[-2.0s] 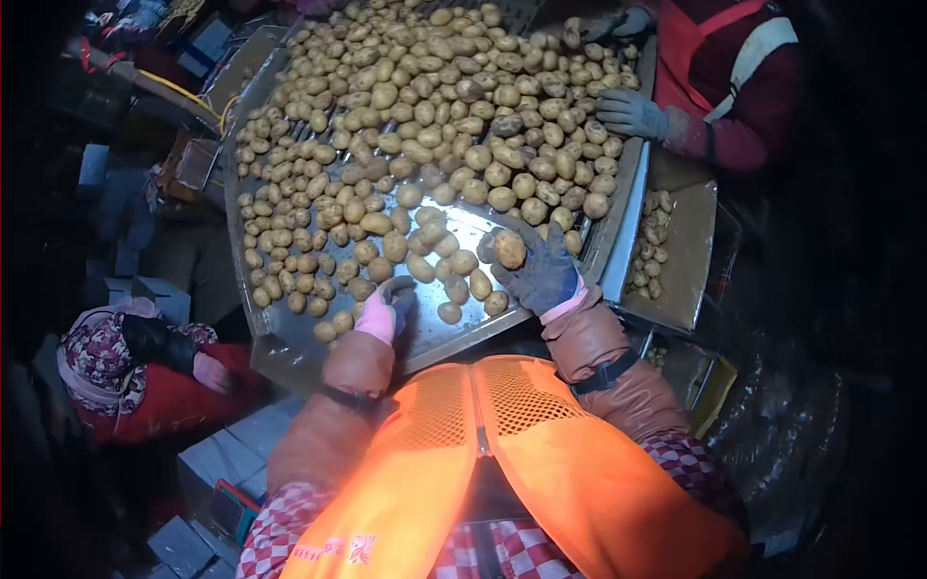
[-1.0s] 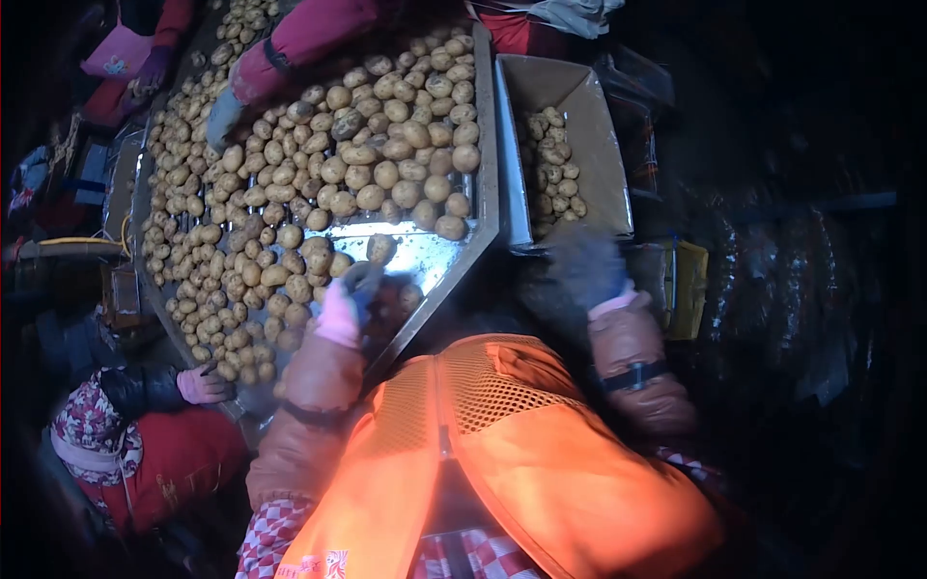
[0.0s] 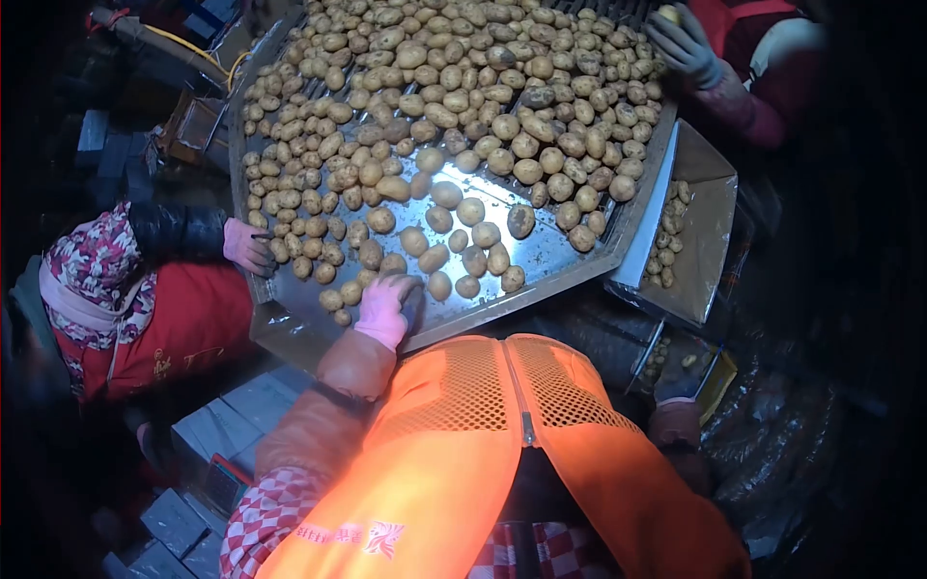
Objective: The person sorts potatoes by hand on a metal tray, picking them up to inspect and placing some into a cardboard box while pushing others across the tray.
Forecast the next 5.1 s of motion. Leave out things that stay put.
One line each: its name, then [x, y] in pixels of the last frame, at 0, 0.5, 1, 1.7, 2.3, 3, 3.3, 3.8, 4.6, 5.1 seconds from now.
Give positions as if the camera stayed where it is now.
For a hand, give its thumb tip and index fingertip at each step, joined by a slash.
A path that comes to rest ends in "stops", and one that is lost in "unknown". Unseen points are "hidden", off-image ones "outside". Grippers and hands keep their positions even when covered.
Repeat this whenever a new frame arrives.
dark-spotted oval potato: [521, 220] hidden hidden [551, 211] hidden hidden hidden hidden hidden hidden
pale yellow potato: hidden hidden hidden hidden hidden hidden hidden [413, 248] [556, 257] hidden
large brownish potato: hidden hidden hidden hidden hidden hidden hidden hidden [430, 240] [499, 215]
left hand: [416, 293]/[418, 278] [410, 257]/[401, 230] [382, 202]/[351, 175] [424, 270]/[418, 243] [405, 283]/[403, 262] [374, 322]/[369, 310] [362, 344]/[355, 325] [366, 271]/[371, 248] [447, 256]/[401, 189] [405, 227]/[370, 195]
right hand: [692, 343]/[674, 329] [523, 238]/[501, 217] [577, 239]/[594, 204] [548, 221]/[552, 192] [668, 221]/[678, 207] [443, 245]/[428, 230] [416, 243]/[412, 227] [411, 231]/[403, 223] [546, 222]/[543, 202] [495, 239]/[491, 194]

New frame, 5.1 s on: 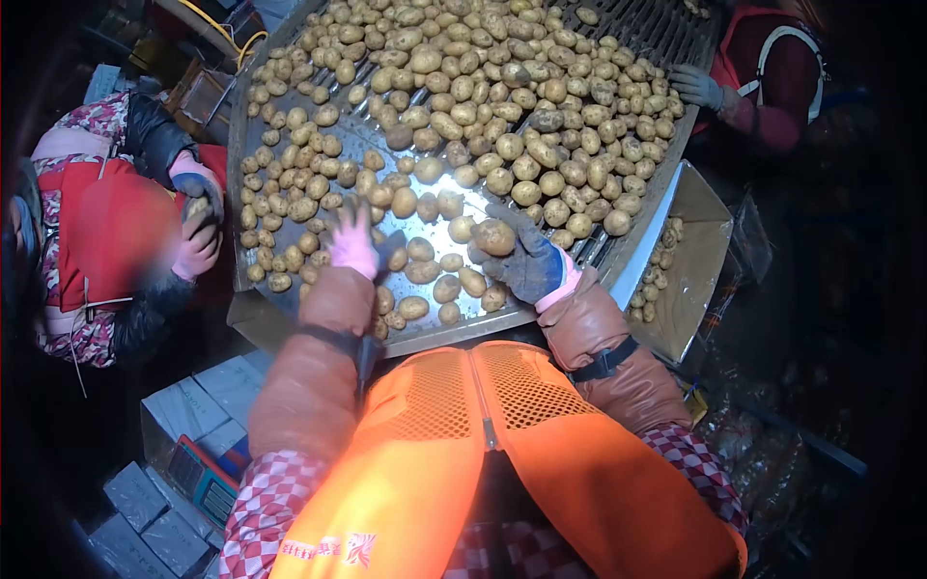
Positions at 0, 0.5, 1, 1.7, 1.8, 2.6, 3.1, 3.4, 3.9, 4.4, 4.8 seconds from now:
large brownish potato: [494, 237] [513, 229] [602, 270] hidden hidden hidden hidden hidden hidden hidden hidden
rough brown potato: hidden hidden hidden hidden hidden [422, 140] [422, 140] [419, 144] [416, 184] hidden hidden
left hand: [396, 234]/[365, 197] [429, 289]/[408, 242] [411, 249]/[398, 212] [377, 216]/[370, 212] [378, 231]/[369, 221] [341, 259]/[319, 239] [373, 256]/[364, 215] [343, 291]/[329, 267] [338, 165]/[327, 140] [364, 290]/[343, 264] [388, 317]/[404, 292]
right hand: [487, 262]/[488, 214] [495, 238]/[495, 190] [610, 258]/[594, 247] [681, 399]/[688, 392] [686, 396]/[696, 387] [422, 305]/[415, 283] [417, 127]/[410, 105] [421, 146]/[401, 122] [400, 176]/[396, 161] [716, 262]/[699, 248] [462, 180]/[460, 164]

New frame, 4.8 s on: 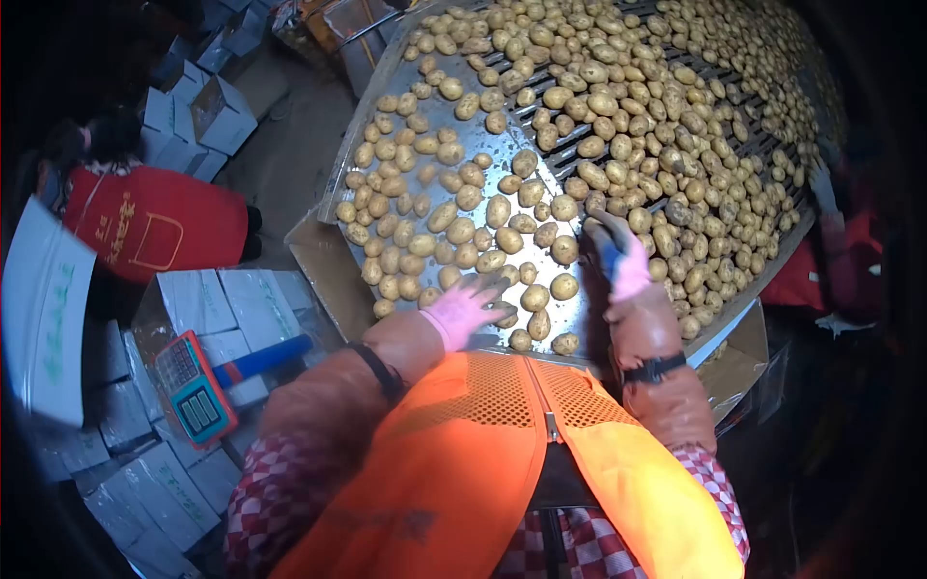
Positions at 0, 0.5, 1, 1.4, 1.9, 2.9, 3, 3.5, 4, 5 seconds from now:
left hand: [470, 315]/[497, 301] [447, 192]/[452, 170] [476, 157]/[483, 141] [517, 241]/[526, 225] [491, 294]/[479, 248] [511, 235]/[509, 198] [518, 262]/[516, 218] [427, 307]/[409, 265] [399, 266]/[393, 243] [445, 165]/[447, 136]
right hand: [601, 235]/[600, 218] [541, 216]/[536, 209] [577, 242]/[568, 245] [560, 248]/[538, 243] [705, 361]/[693, 352] [644, 469]/[645, 454] [654, 446]/[655, 429] [566, 322]/[591, 285] [563, 213]/[575, 180] [625, 207]/[651, 187]

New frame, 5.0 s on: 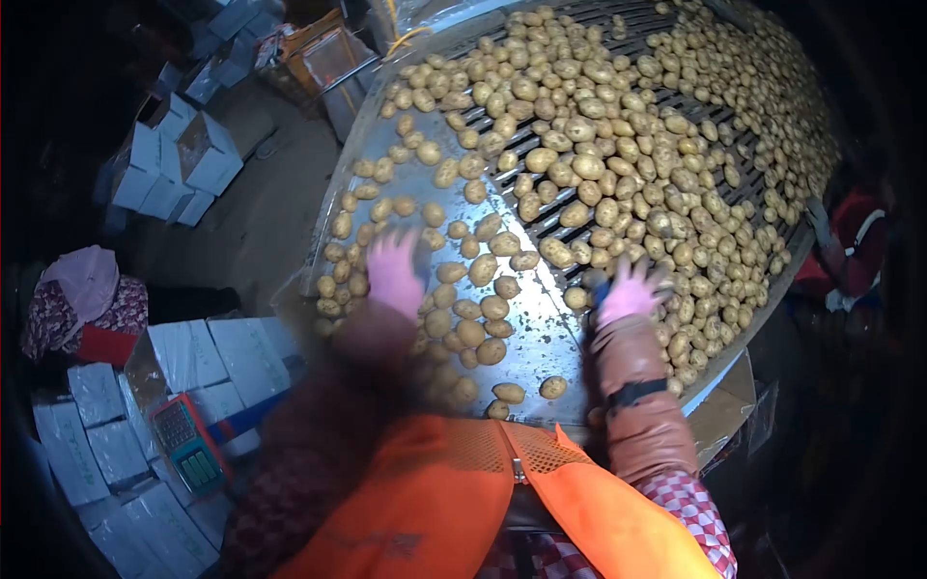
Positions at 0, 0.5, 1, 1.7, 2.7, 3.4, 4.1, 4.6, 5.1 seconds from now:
yellow oval potato: hidden hidden [580, 244] [613, 422] hidden hidden hidden hidden hidden
long yellow potato: hidden hidden hidden hidden [547, 320] [578, 373] [586, 383] [656, 421] hidden
scarred potato: hidden hidden hidden hidden hidden hidden [577, 356] [664, 393] hidden
left hand: [415, 254]/[415, 224] [432, 188]/[435, 166] [461, 275]/[451, 244] [514, 371]/[516, 350] [450, 396]/[456, 363] [528, 261]/[535, 239] [562, 330]/[563, 310] [538, 346]/[539, 342] [339, 373]/[330, 358]
right hand: [603, 280]/[631, 256] [575, 196]/[575, 174] [570, 241]/[565, 228] [645, 404]/[626, 387] [544, 371]/[552, 343] [599, 366]/[582, 344] [602, 350]/[578, 329] [673, 398]/[671, 382] [656, 371]/[656, 351]

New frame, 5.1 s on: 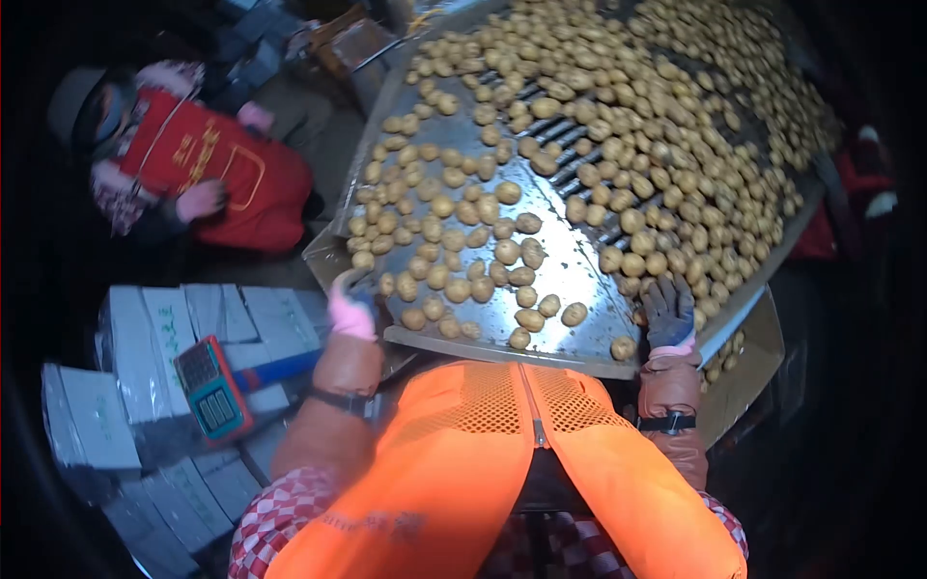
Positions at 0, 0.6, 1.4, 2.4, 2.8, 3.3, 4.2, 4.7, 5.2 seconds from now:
left hand: [363, 290]/[355, 274] [456, 269]/[460, 251] [451, 223]/[462, 208] [449, 284]/[453, 256] [430, 288]/[427, 261] [500, 208]/[490, 179] [487, 255]/[476, 222] [449, 289]/[451, 258] [425, 260]/[429, 236]
right hand: [676, 292]/[674, 274] [527, 288]/[529, 262] [542, 216]/[522, 225] [726, 356]/[724, 340] [637, 310]/[637, 300] [535, 271]/[535, 250] [525, 287]/[525, 262] [588, 306]/[608, 287] [544, 230]/[552, 195]

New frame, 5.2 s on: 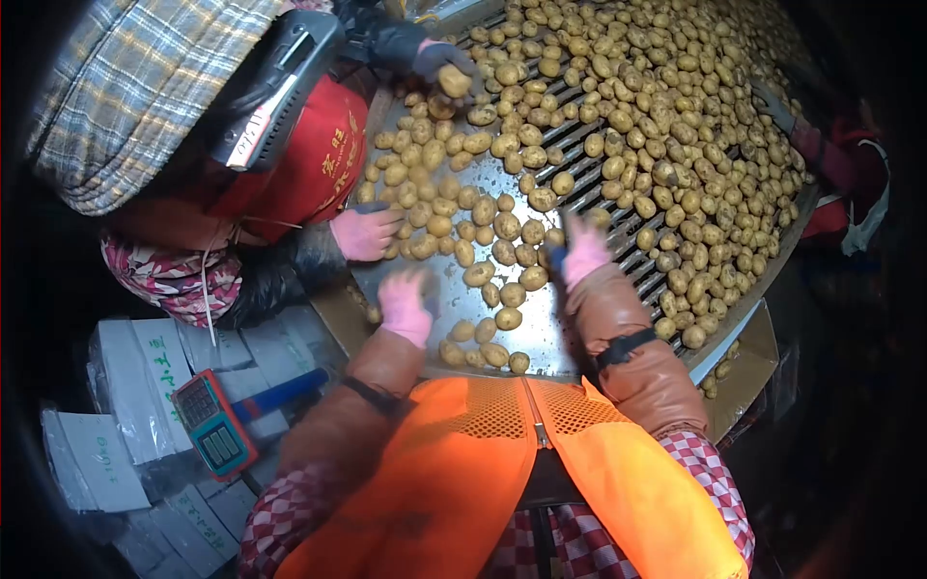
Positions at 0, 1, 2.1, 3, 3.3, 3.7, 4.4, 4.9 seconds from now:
round yellow potato: [604, 281] [629, 290] hidden hidden hidden hidden hidden hidden
small dark-spotted potato: hidden [520, 270] [520, 270] [538, 269] [679, 427] hidden hidden hidden
left hand: [431, 293]/[434, 269] [422, 306]/[427, 282] [533, 261]/[548, 250] [512, 244]/[518, 243] [506, 270]/[512, 274] [448, 263]/[431, 238] [477, 346]/[494, 314] [478, 350]/[480, 322]
right hand: [552, 259]/[559, 222] [645, 276]/[627, 263] [587, 322]/[572, 307] [590, 338]/[570, 315] [640, 361]/[627, 346] [686, 430]/[688, 422] [680, 420]/[674, 407] [529, 342]/[533, 325]

